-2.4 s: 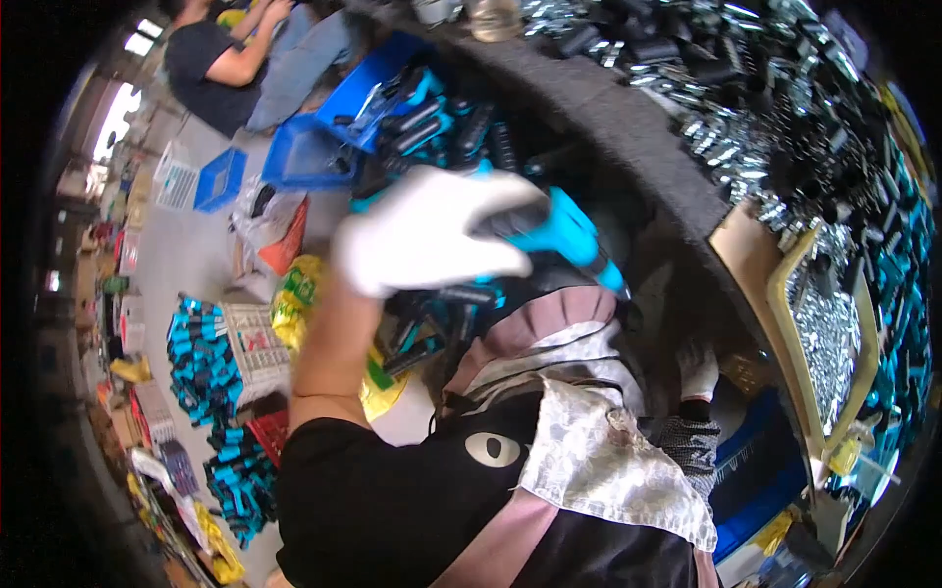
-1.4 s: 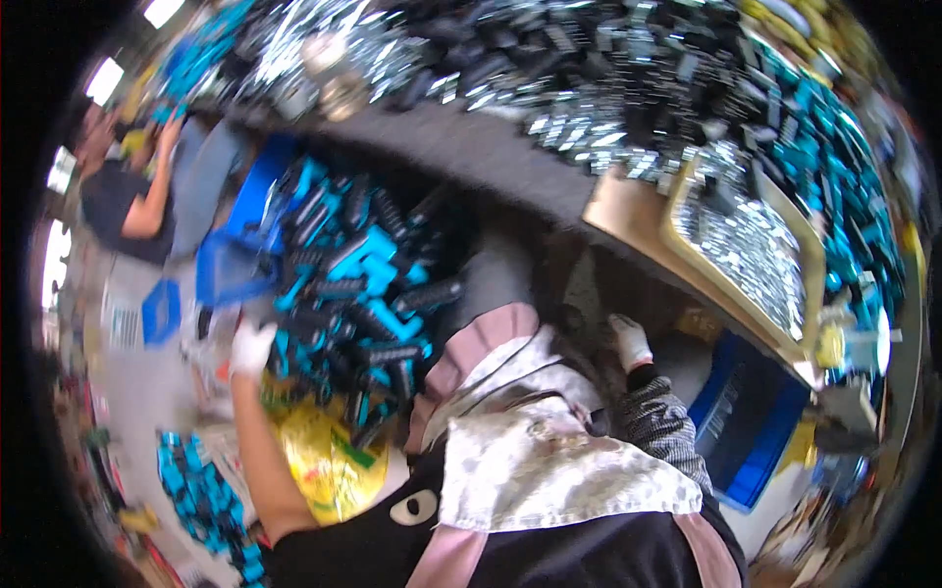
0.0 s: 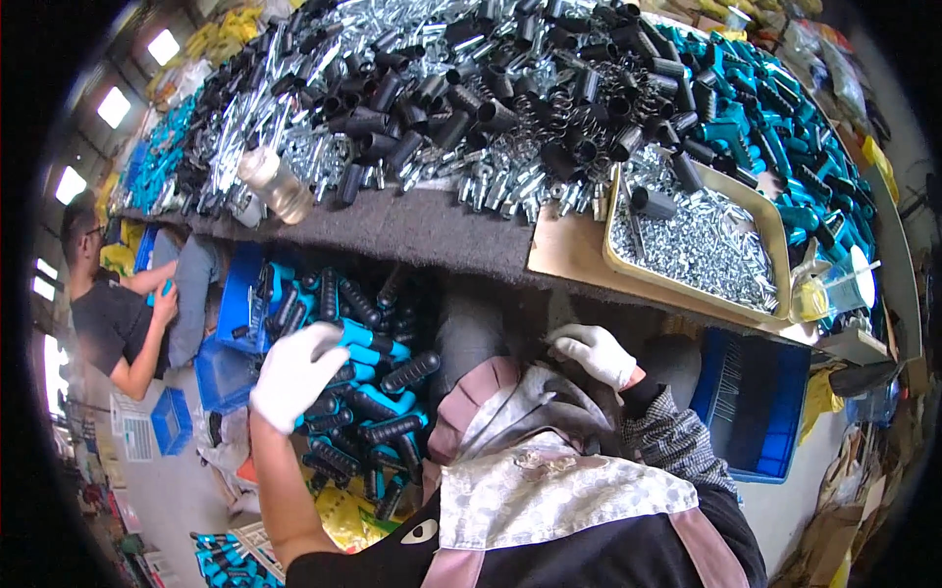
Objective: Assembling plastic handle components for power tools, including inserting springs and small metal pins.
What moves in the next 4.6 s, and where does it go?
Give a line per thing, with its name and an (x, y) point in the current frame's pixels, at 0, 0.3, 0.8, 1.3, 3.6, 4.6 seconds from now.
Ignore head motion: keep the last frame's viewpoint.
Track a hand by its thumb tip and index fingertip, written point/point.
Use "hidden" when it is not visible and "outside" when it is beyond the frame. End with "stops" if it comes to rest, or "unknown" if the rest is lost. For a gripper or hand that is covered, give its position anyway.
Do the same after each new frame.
left hand: (344, 356)/(336, 345) (459, 181)/(459, 168) (480, 49)/(468, 46) (476, 54)/(469, 54) (457, 48)/(428, 33) (454, 9)/(436, 15)
right hand: (559, 345)/(551, 340) (523, 283)/(514, 271) (502, 269)/(496, 256) (487, 288)/(481, 271) (468, 85)/(466, 78) (431, 220)/(416, 201)

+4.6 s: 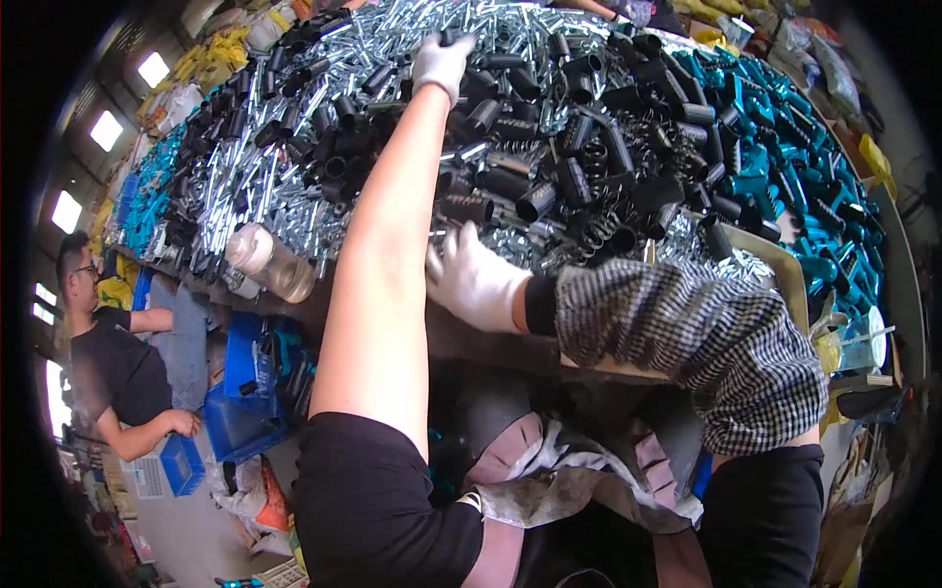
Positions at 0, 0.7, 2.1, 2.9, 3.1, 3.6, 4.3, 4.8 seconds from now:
black plastic sleeve: (450, 38) (480, 71) hidden hidden hidden hidden hidden hidden
slotted metal cylinder: hidden (518, 297) (593, 406) (595, 420) (593, 449) (584, 436) (572, 420) (577, 440)
stepped metal shaft: hidden hidden hidden (552, 400) (561, 428) (547, 349) (553, 386) (556, 411)
coil spring: (590, 335) (590, 335) (590, 335) (590, 335) (590, 335) (590, 335) (603, 416) (608, 463)
left hand: (472, 37)/(450, 41) (476, 110)/(476, 73) (439, 126)/(419, 125) (540, 382)/(543, 375) (574, 436)/(578, 423) (575, 361)/(561, 341) (585, 423)/(575, 401) (535, 399)/(541, 373)
right hand: (459, 292)/(441, 268) (498, 160)/(508, 149) (602, 399)/(583, 390) (592, 437)/(591, 405) (606, 457)/(581, 437) (594, 424)/(571, 416) (604, 395)/(581, 377) (583, 461)/(579, 437)

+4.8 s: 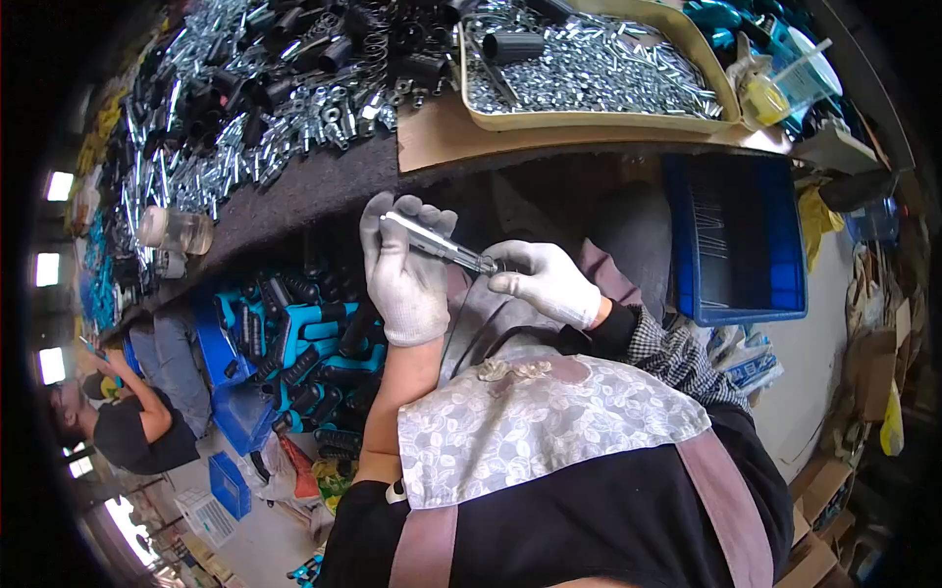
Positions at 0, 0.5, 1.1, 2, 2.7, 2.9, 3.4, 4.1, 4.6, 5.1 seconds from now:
slotted metal cylinder: (464, 259) (516, 281) (543, 284) (522, 244) (438, 240) (452, 246) (492, 280) (506, 292) (506, 269) (506, 263)
stepped metal shaft: (415, 229) (480, 288) (506, 295) (492, 272) (416, 286) (423, 288) (446, 313) (458, 317) (459, 302) (466, 297)
coil spring: (496, 268) (534, 270) (572, 273) (543, 222) (448, 205) (465, 214) (514, 261) (529, 277) (528, 249) (524, 251)
long thin metal pin: hidden hidden hidden (647, 221) (499, 267) (512, 259) (559, 244) (547, 269) hidden hidden
left hand: (380, 222)/(382, 196) (497, 300)/(501, 272) (528, 301)/(524, 278) (518, 277)/(504, 247) (447, 275)/(427, 247) (453, 286)/(433, 256) (477, 315)/(468, 281) (486, 321)/(480, 288) (490, 306)/(481, 275) (489, 293)/(479, 267)
right hand: (491, 285)/(483, 261) (535, 267)/(510, 267) (706, 235)/(705, 230) (673, 212)/(669, 200) (506, 276)/(496, 264) (539, 251)/(535, 243) (567, 252)/(558, 239) (530, 294)/(531, 264) (561, 282)/(544, 243) (548, 271)/(528, 251)

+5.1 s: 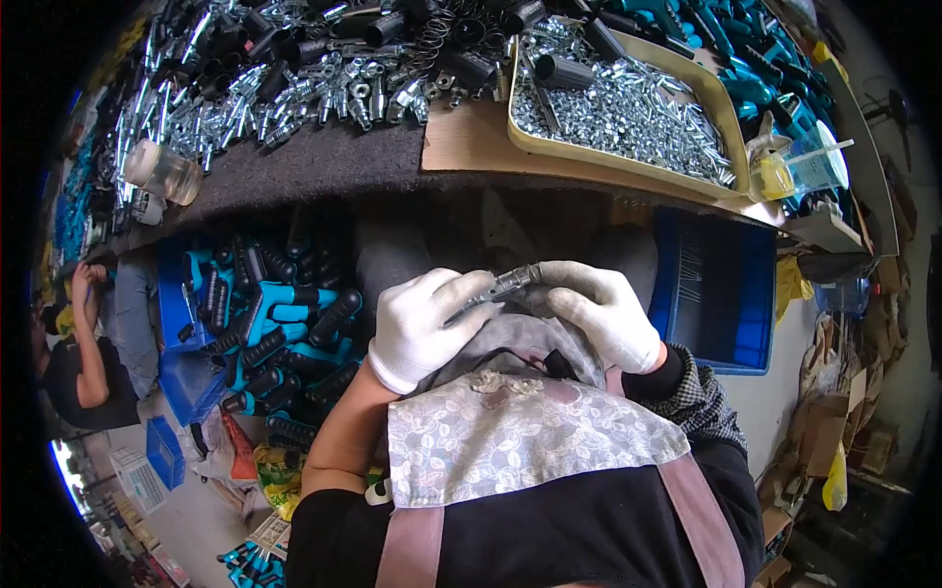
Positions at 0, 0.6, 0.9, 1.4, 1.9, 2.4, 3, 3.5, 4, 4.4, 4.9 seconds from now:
slotted metal cylinder: (511, 281) (491, 269) (484, 261) (489, 238) (481, 279) (474, 315) hidden hidden hidden hidden hidden
stepped metal shaft: (465, 307) (446, 290) (442, 283) (443, 260) (451, 296) (457, 321) hidden hidden hidden hidden hidden
coil spring: (536, 273) (515, 257) (508, 249) (514, 227) hidden hidden hidden hidden hidden hidden hidden
teal plastic handle housing: hidden hidden hidden (707, 22) (555, 234) (534, 306) (510, 325) (538, 297) (512, 294) (500, 293) (505, 307)
left hand: (488, 307)/(485, 280) (470, 295)/(468, 268) (463, 290)/(457, 265) (468, 268)/(466, 238) (489, 296)/(480, 262) (500, 339)/(497, 290) (523, 342)/(532, 294) (526, 328)/(529, 278) (502, 323)/(502, 278) (496, 313)/(497, 277) (507, 324)/(504, 286)
right hand: (551, 296)/(531, 272) (678, 64)/(670, 57) (689, 47)/(688, 46) (714, 36)/(724, 33) (586, 238)/(552, 205) (554, 331)/(549, 289) (533, 320)/(516, 281) (662, 108)/(666, 104) (595, 198)/(587, 184) (534, 292)/(531, 279) (535, 301)/(534, 274)

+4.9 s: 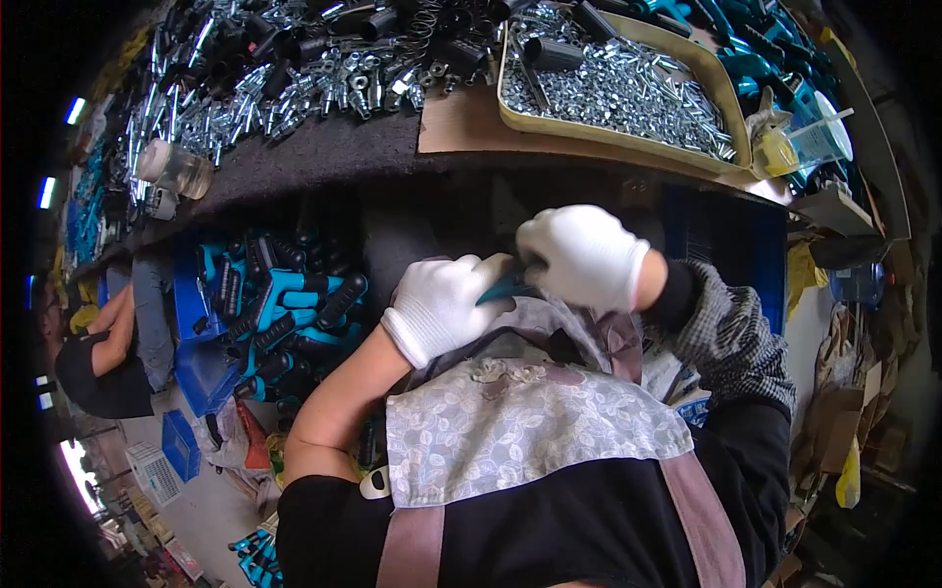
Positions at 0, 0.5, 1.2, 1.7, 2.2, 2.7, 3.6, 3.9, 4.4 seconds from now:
teal plastic handle housing: (503, 288) (513, 276) (529, 264) (530, 259) (509, 264) (530, 251) (491, 202) (496, 198) (470, 203)
left hand: (506, 305)/(502, 267) (492, 295)/(513, 258) (514, 291)/(516, 245) (506, 285)/(514, 205) (502, 279)/(517, 198) (510, 283)/(518, 235) (484, 249)/(478, 207) (488, 249)/(479, 204) (460, 238)/(480, 197)
right hand: (533, 282)/(533, 256) (517, 295)/(532, 269) (615, 98)/(623, 91) (553, 200)/(547, 188) (531, 286)/(523, 241) (606, 109)/(616, 100) (503, 230)/(512, 216) (503, 225)/(510, 212) (500, 168)/(505, 139)

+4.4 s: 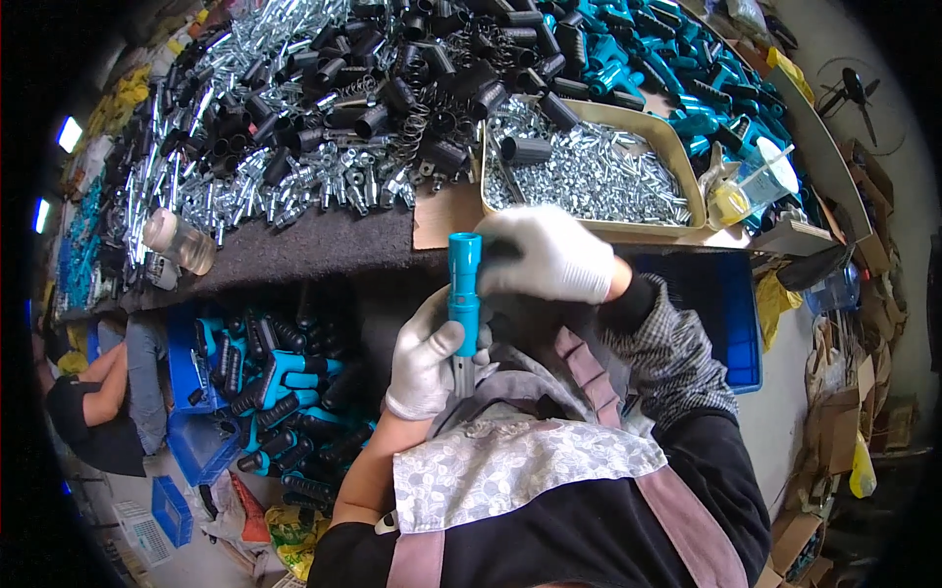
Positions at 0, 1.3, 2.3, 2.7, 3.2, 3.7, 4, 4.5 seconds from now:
stepped metal shaft: (464, 376) (470, 403) hidden hidden hidden hidden hidden hidden
teal plastic handle housing: (464, 294) (487, 337) (491, 321) (484, 309) (476, 316) (486, 306) stops
left hand: (459, 326)/(471, 287) (492, 349)/(494, 318) (513, 341)/(488, 297) (502, 330)/(482, 286) (498, 336)/(476, 290) (510, 332)/(481, 285) stops
right hand: (487, 261)/(490, 233) (503, 327)/(493, 270) (562, 104)/(561, 98) (567, 106)/(569, 100) (576, 97)/(582, 88) (604, 131)/(611, 123) (608, 166)/(623, 151) (646, 131)/(649, 136)

